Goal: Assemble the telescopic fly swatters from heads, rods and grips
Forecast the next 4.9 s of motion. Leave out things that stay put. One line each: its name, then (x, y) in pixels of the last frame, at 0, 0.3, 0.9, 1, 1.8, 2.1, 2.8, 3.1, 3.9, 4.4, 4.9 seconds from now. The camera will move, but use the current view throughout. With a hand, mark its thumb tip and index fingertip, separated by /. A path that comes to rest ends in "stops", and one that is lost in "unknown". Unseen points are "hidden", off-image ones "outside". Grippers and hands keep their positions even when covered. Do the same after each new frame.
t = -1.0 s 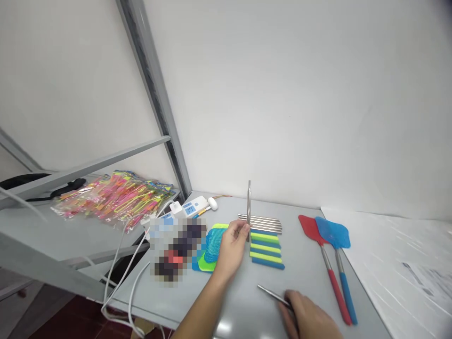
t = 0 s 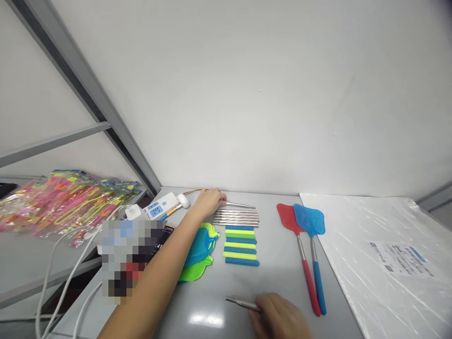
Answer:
telescopic metal rod: (251, 306) (260, 301) (173, 274) (130, 281) (146, 324) (209, 289) (264, 294) (230, 268) (228, 267) (230, 277) (194, 291)
blue mesh swatter head: (200, 243) (200, 243) (200, 243) (200, 243) (254, 218) (291, 240) (276, 252) stops
blue handle grip: (242, 262) (242, 262) (242, 262) (242, 262) (242, 262) (247, 263) (291, 280) (293, 257) (272, 285) (259, 297) (223, 326)
left hand: (228, 201)/(227, 196) (227, 204)/(231, 201) (135, 267)/(145, 266) (85, 283)/(95, 276) (141, 260)/(153, 265) (246, 278)/(247, 275) (287, 303)/(291, 302) (223, 231)/(232, 247) (204, 231)/(216, 257) (223, 253)/(236, 282) (177, 259)/(197, 274)
right hand: (255, 308)/(256, 312) (263, 305)/(261, 302) (235, 276)/(225, 274) (230, 255)/(225, 254) (270, 232)/(274, 220) (309, 262)/(309, 257) (286, 290)/(277, 282) (308, 268)/(306, 269) (279, 290)/(270, 283) (260, 304)/(249, 294) (251, 296)/(247, 268)

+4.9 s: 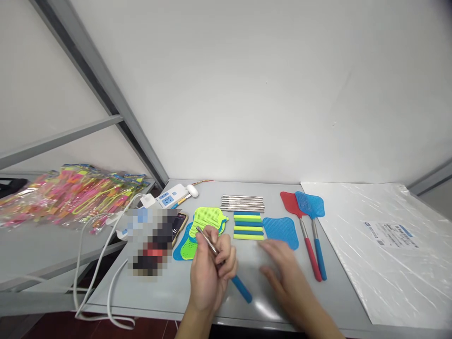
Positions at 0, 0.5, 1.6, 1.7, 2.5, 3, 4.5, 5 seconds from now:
telescopic metal rod: (218, 255) (253, 268) (262, 244) (267, 246) (266, 243) (266, 236) stops
blue mesh swatter head: (280, 232) (278, 234) (280, 227) (280, 228) (300, 214) (298, 211) stops
blue handle grip: (241, 287) (236, 313) (238, 261) (241, 260) (242, 257) (244, 258) (245, 263) (246, 263)
left hand: (201, 231)/(218, 243) (264, 245)/(271, 249) (279, 235)/(280, 245) (282, 240)/(281, 250) (281, 238)/(281, 246) (278, 227)/(280, 236) (281, 229)/(288, 233) (279, 228)/(289, 229)
right hand: (262, 265)/(257, 244) (280, 253)/(276, 241) (274, 223)/(281, 214) (274, 228)/(281, 212) (294, 204)/(294, 201) (294, 202)/(294, 197) stops

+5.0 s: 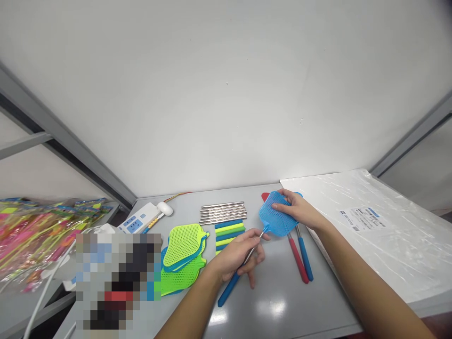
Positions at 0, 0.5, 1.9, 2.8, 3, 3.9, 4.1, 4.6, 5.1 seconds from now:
telescopic metal rod: (250, 253) (251, 254) (254, 259) (258, 269) (252, 275) (228, 267) (236, 261) (260, 224) (296, 236)
blue mesh swatter head: (278, 215) (280, 216) (281, 220) (283, 222) (277, 221) (241, 185) (255, 180) (304, 125) (399, 136)
blue handle grip: (229, 289) (228, 290) (231, 298) (231, 323) outside outside outside hidden hidden
left hand: (261, 239)/(271, 237) (264, 241)/(272, 240) (272, 243)/(274, 248) (264, 259)/(271, 274) (253, 267)/(263, 279) (224, 301)/(236, 315) (230, 289)/(230, 319) (230, 297)/(237, 321) (227, 315)/outside
right hand: (273, 204)/(271, 198) (273, 206)/(271, 200) (274, 211)/(272, 208) (277, 212)/(273, 209) (279, 205)/(272, 193) (219, 263)/(220, 282) (231, 248)/(232, 265) (274, 181)/(266, 191) (312, 196)/(309, 220)

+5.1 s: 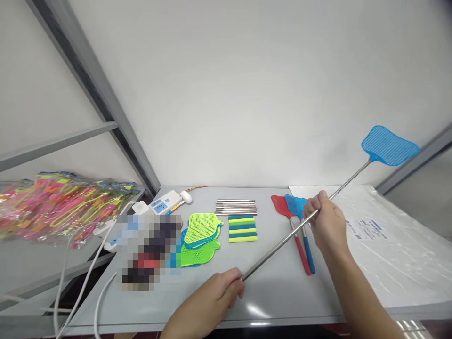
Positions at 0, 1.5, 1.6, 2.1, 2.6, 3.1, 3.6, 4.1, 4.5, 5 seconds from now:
telescopic metal rod: (305, 221) (327, 244) (324, 243) (319, 245) (261, 244) (261, 249) (274, 248) (277, 234) (280, 229) (284, 228)
blue mesh swatter head: (389, 147) hidden hidden (414, 237) (353, 221) (326, 229) (303, 210) (271, 199) (266, 202) (272, 201)
blue handle grip: hidden (184, 259) (180, 261) (212, 257) (165, 267) (213, 264) (256, 273) (287, 277) (297, 259) (299, 257)
left hand: (243, 278)/(242, 299) (166, 258)/(175, 260) (158, 261)/(168, 262) (190, 252)/(202, 257) (129, 273)/(141, 274) (186, 262)/(201, 261) (251, 261)/(251, 270) (281, 246)/(279, 259) (288, 235)/(284, 244) (294, 232)/(285, 247)
right hand: (320, 192)/(317, 212) (346, 228)/(343, 231) (345, 225)/(352, 235) (309, 226)/(304, 238) (341, 220)/(331, 221) (301, 231)/(285, 227) (288, 219)/(272, 221) (299, 228)/(291, 220) (303, 234)/(302, 228) (305, 235)/(303, 229)

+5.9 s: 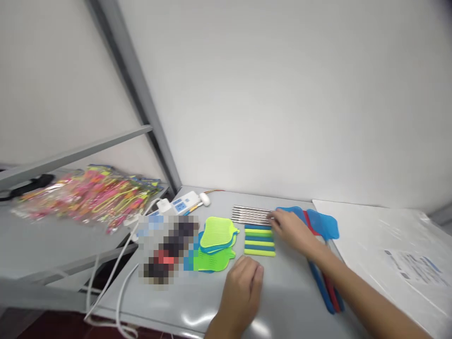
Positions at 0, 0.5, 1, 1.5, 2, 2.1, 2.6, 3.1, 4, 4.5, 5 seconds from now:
telescopic metal rod: (254, 208) (253, 209) (298, 219) outside outside (371, 321) (355, 299) (318, 314) (292, 302) (242, 258) (228, 259)
lime green handle grip: (259, 252) (260, 257) (266, 270) (261, 299) (271, 297) (274, 285) (269, 280) (270, 294) (252, 289) (243, 286) (237, 302)
left hand: (258, 268)/(262, 284) (262, 278)/(265, 270) (262, 280)/(265, 268) (268, 320)/(274, 314) (281, 307)/(297, 312) (280, 286)/(295, 289) (288, 287)/(291, 279) (290, 317)/(288, 300) (279, 311)/(282, 316) (250, 278)/(250, 280) (228, 268)/(238, 282)
right hand: (272, 219)/(268, 221) (247, 208)/(248, 210) (296, 224)/(294, 218) (368, 325)/(346, 299) (359, 317)/outside (342, 292)/(331, 324) (320, 272)/(315, 305) (355, 291)/(339, 316) (316, 275)/(300, 306) (253, 236)/(248, 233) (226, 251)/(221, 233)

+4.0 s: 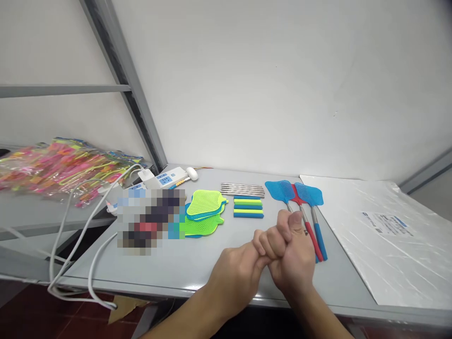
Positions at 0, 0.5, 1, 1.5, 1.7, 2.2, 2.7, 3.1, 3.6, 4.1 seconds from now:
telescopic metal rod: (278, 247) (226, 218) (210, 220) (211, 221) (212, 221) (243, 237) (259, 246) (266, 251) (258, 246) (254, 246)
lime green handle grip: (238, 250) (228, 248) (219, 262) (219, 262) (219, 262) (229, 265) (240, 269) hidden hidden hidden
lime green mesh swatter head: (206, 202) (206, 202) (203, 205) (203, 213) (203, 207) (311, 199) (314, 218) (319, 227) (312, 231) (308, 231)
left hand: (264, 257)/(268, 264) (236, 233)/(237, 238) (214, 226)/(224, 240) (215, 227)/(224, 242) (216, 226)/(224, 241) (244, 247)/(248, 262) (258, 266)/(260, 251) (252, 265)/(263, 246) (243, 255)/(252, 239) (242, 256)/(249, 239)
right hand: (301, 210)/(285, 242) (240, 193)/(235, 195) (213, 218)/(208, 203) (214, 219)/(213, 219) (215, 208)/(217, 210) (303, 201)/(309, 213) (307, 229)/(306, 240) (306, 234)/(300, 240) (298, 236)/(295, 257) (293, 241)/(293, 279)

